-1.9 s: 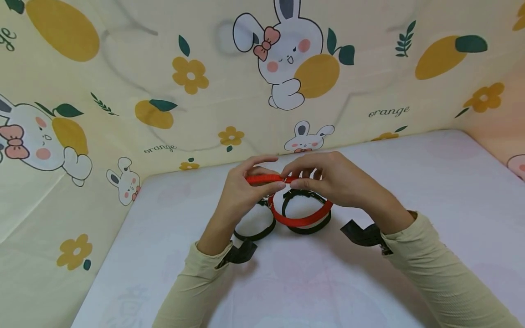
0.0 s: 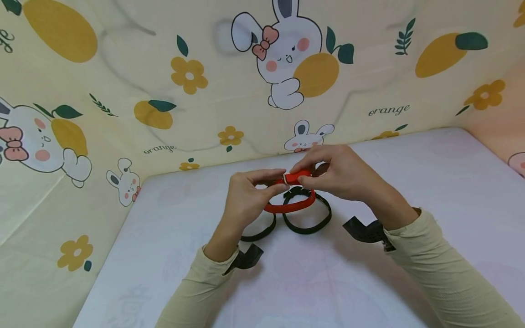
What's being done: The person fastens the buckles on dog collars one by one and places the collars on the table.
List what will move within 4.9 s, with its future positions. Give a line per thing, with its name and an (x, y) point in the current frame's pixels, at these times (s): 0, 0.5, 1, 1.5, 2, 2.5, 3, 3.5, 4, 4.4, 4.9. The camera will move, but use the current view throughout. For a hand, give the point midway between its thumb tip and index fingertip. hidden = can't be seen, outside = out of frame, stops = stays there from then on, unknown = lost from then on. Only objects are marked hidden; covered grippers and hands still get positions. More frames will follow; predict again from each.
red dog collar: (291, 191) (298, 185) (296, 186) (294, 188) (292, 184) (292, 188) (295, 183) (289, 181) (292, 179) (297, 182) (294, 185)
left hand: (292, 178) (295, 178) (295, 178) (296, 177) (296, 175) (287, 168) (276, 161) (272, 159) (265, 155) (281, 164) (285, 169)
right hand: (302, 177) (304, 173) (304, 172) (305, 174) (304, 175) (294, 173) (296, 164) (299, 167) (302, 166) (301, 168) (301, 172)

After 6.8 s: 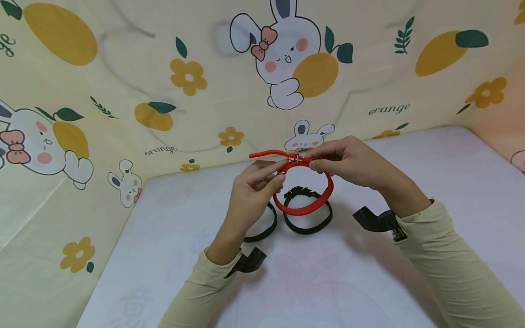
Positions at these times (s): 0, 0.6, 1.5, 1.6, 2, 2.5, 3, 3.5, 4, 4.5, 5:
red dog collar: (302, 184) (301, 180) (292, 174) (288, 174) (290, 179) (289, 182) (287, 181) (286, 181) (290, 180) (298, 177) (291, 171)
left hand: (290, 168) (288, 168) (278, 165) (279, 165) (290, 173) (291, 176) (293, 175) (288, 171) (281, 167) (281, 165) (268, 160)
right hand: (311, 162) (313, 161) (310, 160) (307, 161) (293, 165) (298, 168) (300, 173) (293, 175) (298, 171) (305, 164) (311, 165)

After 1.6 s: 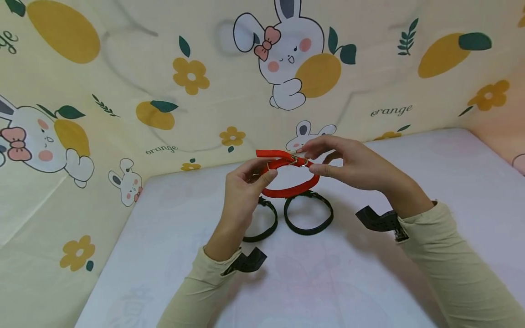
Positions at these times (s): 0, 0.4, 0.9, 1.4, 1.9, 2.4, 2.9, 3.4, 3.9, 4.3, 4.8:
red dog collar: (290, 174) (292, 180) (291, 183) (289, 181) (288, 181) (292, 180) (300, 178) (293, 171) (297, 172) (313, 169) (336, 171)
left hand: (281, 165) (292, 174) (293, 176) (295, 176) (290, 171) (283, 167) (283, 165) (270, 160) (277, 161) (297, 164) (317, 171)
right hand: (309, 161) (295, 165) (300, 169) (303, 173) (296, 175) (300, 171) (307, 165) (314, 165) (321, 171) (333, 165) (354, 167)

